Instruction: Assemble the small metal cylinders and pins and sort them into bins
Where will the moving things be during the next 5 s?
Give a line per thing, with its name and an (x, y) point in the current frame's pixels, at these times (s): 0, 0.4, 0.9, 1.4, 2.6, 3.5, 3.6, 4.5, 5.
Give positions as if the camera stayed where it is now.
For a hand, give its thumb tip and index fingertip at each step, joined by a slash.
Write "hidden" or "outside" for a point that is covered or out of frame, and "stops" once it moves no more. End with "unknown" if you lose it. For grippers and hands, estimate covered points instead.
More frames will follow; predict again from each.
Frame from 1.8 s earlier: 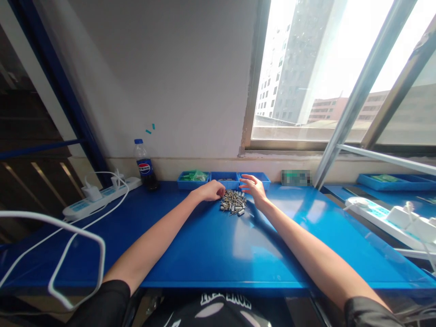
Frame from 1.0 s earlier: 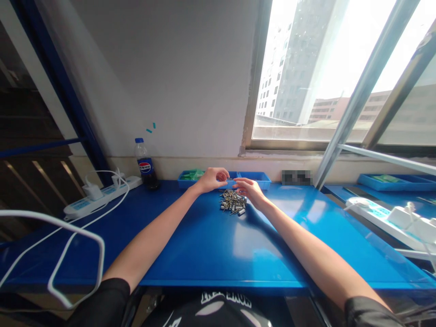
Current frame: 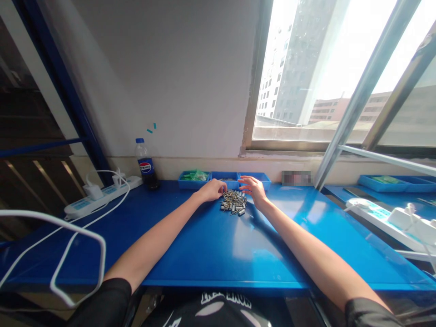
left hand: (220, 195)/(226, 194) (222, 185)/(226, 183) (230, 184)/(231, 179) (229, 186)/(228, 181) (225, 193)/(226, 188) (223, 187)/(226, 184) (225, 187)/(227, 183) (222, 198)/(229, 197) (221, 195)/(226, 194)
right hand: (244, 180)/(241, 178) (242, 181)/(240, 180) (233, 186)/(231, 185) (247, 177)/(250, 175) (244, 178)/(245, 174) (239, 182)/(238, 181) (237, 183)/(236, 182) (247, 182)/(247, 176) (244, 182)/(243, 179)

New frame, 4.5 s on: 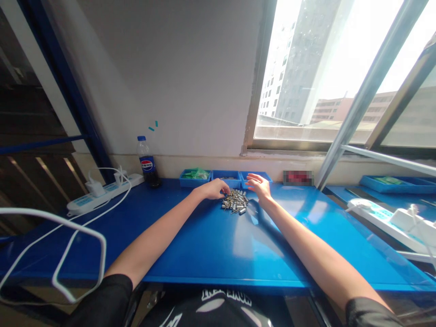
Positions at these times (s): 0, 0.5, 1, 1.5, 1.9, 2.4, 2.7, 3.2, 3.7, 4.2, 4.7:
left hand: (223, 197)/(230, 196) (222, 194)/(227, 193) (232, 183)/(231, 178) (227, 193)/(230, 190) (223, 191)/(228, 190) (232, 183)/(235, 176) (231, 185)/(235, 179) (220, 195)/(227, 192) (225, 188)/(230, 184) (234, 187)/(232, 185) (230, 194)/(231, 190)
right hand: (249, 181)/(248, 175) (245, 181)/(245, 178) (237, 183)/(234, 180) (250, 177)/(246, 176) (249, 178)/(246, 176) (239, 181)/(237, 179) (238, 182)/(236, 182) (248, 178)/(246, 174) (245, 179)/(242, 178) (237, 184)/(235, 182) (243, 179)/(242, 176)

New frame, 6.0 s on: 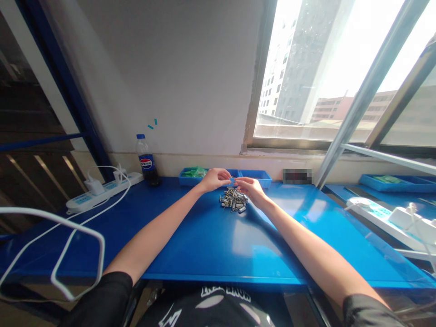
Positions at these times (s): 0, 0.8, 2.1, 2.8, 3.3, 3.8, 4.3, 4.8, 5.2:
left hand: (231, 183)/(231, 179) (226, 183)/(227, 178) (219, 193)/(229, 189) (232, 184)/(232, 180) (226, 193)/(231, 192) (223, 190)/(228, 188) (229, 183)/(229, 178) (226, 191)/(229, 190) (218, 192)/(226, 192)
right hand: (237, 182)/(235, 181) (243, 179)/(240, 178) (247, 178)/(244, 175) (236, 183)/(235, 180) (246, 179)/(247, 172) (245, 179)/(245, 175) (237, 181)/(235, 178) (248, 176)/(246, 174) (247, 177)/(245, 173)

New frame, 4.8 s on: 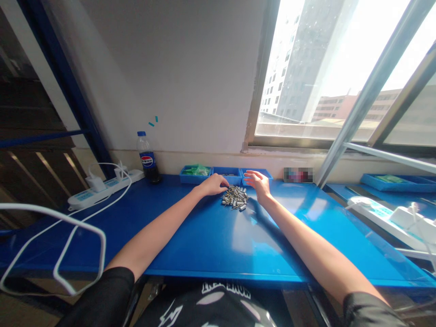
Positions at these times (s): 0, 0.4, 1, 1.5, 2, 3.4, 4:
left hand: (226, 189)/(230, 188) (219, 190)/(226, 190) (232, 184)/(235, 175) (234, 184)/(235, 178) (227, 192)/(234, 193) (231, 180)/(229, 179) (223, 186)/(225, 186)
right hand: (249, 175)/(247, 172) (248, 176)/(246, 172) (236, 181)/(234, 180) (235, 182)/(234, 181) (246, 177)/(248, 171) (237, 183)/(235, 181) (244, 176)/(244, 174)

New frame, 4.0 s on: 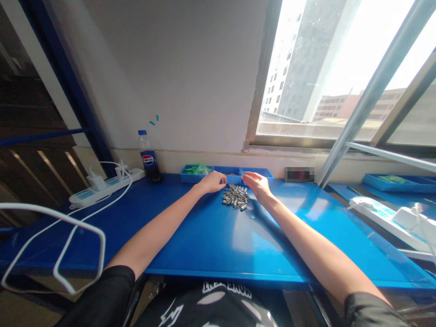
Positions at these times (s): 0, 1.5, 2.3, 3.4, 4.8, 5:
left hand: (224, 186)/(226, 186) (230, 181)/(231, 178) (234, 180)/(234, 179) (227, 191)/(229, 192) (236, 185)/(235, 176) (230, 182)/(232, 176)
right hand: (245, 175)/(245, 173) (241, 178)/(239, 178) (237, 180)/(237, 179) (245, 178)/(245, 177) (236, 181)/(235, 179) (246, 175)/(246, 170)

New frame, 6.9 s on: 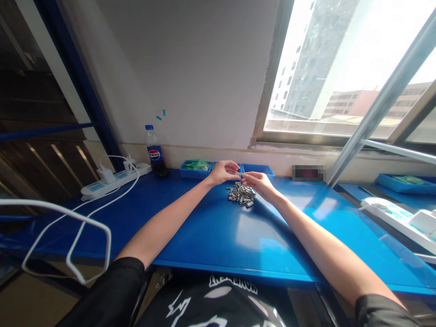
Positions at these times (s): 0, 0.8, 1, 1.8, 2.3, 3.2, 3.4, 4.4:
left hand: (242, 180)/(239, 169) (230, 167)/(228, 163) (235, 175)/(240, 174) (230, 183)/(238, 180) (226, 185)/(237, 182) (229, 186)/(233, 185) (229, 186)/(234, 186) (230, 169)/(233, 169)
right hand: (244, 175)/(241, 177) (247, 174)/(245, 176) (247, 177)/(246, 180) (246, 179)/(244, 184) (245, 179)/(242, 183) (242, 183)/(239, 185) (242, 183)/(239, 184) (245, 182)/(241, 182)

